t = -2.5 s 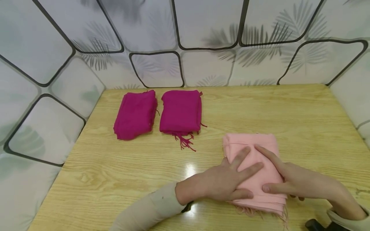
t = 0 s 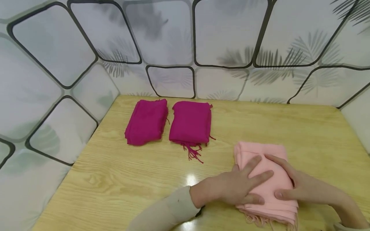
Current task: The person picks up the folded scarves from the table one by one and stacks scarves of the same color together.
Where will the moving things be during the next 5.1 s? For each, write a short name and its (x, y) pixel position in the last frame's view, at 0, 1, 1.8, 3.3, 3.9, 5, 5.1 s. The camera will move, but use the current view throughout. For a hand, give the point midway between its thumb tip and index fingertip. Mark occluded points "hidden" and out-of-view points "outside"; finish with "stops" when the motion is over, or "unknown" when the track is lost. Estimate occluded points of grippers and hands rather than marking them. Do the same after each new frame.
left hand: (269, 186) (268, 187) (221, 153) unknown
right hand: (270, 172) (272, 173) (264, 165) (191, 113) (198, 119) (192, 122) (192, 122)

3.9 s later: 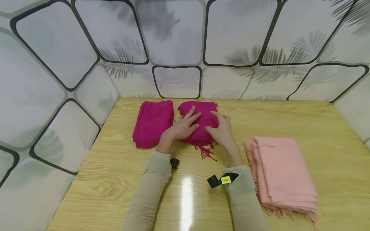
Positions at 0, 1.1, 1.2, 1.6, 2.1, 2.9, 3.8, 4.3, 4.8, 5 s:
left hand: (200, 119) (199, 122) (199, 122) (197, 120) (197, 119) (200, 125) stops
right hand: (208, 118) (201, 121) (201, 121) (207, 115) (204, 117) (203, 122) (204, 120) (203, 122) stops

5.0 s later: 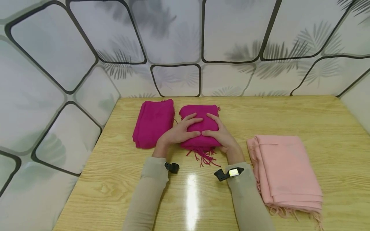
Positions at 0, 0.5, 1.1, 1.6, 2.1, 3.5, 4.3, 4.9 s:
folded magenta scarf with long fringe: (200, 127) (200, 128) (202, 125) (203, 123) (202, 120) (204, 113) (202, 126) (211, 144)
left hand: (201, 126) (202, 126) (202, 121) (200, 120) (200, 117) (202, 120) (201, 134) (210, 155)
right hand: (204, 122) (205, 122) (208, 118) (207, 116) (207, 113) (210, 111) (207, 124) (214, 145)

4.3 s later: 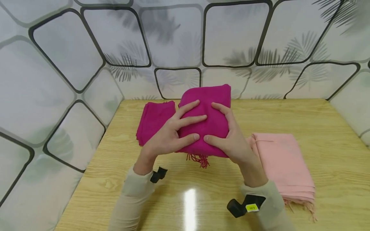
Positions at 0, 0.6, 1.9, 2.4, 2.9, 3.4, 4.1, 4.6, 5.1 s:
folded magenta scarf with long fringe: (204, 121) (212, 138) (218, 161) (214, 165) stops
left hand: (203, 129) (211, 148) (221, 166) (217, 168) stops
right hand: (208, 120) (214, 139) (221, 158) (218, 160) (217, 160) (219, 160) (223, 159) (219, 162) (218, 162)

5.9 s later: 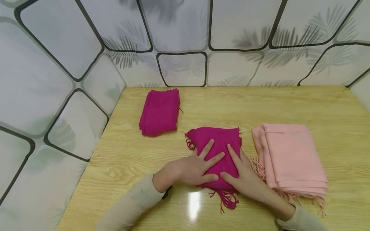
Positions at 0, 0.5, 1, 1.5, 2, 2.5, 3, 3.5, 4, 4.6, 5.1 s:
left hand: (222, 165) (219, 167) (211, 160) (187, 130) (171, 116) (164, 111) (162, 113) (162, 113) (163, 113) stops
right hand: (224, 156) (224, 159) (226, 167) (215, 150) (190, 113) (174, 109) (168, 109) (167, 111) stops

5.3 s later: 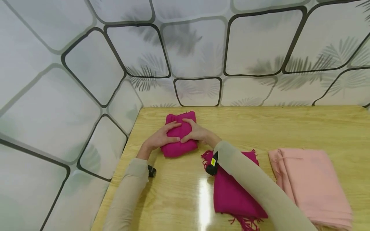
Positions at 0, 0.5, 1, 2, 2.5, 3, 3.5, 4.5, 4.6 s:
folded magenta scarf: (180, 134) (182, 136) (187, 136) (196, 139) (207, 146) (223, 155) (235, 169) (242, 179) (242, 179)
left hand: (181, 131) (182, 132) (186, 133) (197, 140) (208, 149) (221, 159) (233, 172) (239, 180) (239, 181)
right hand: (181, 130) (183, 130) (188, 130) (198, 133) (209, 140) (224, 149) (235, 161) (241, 172) (241, 173)

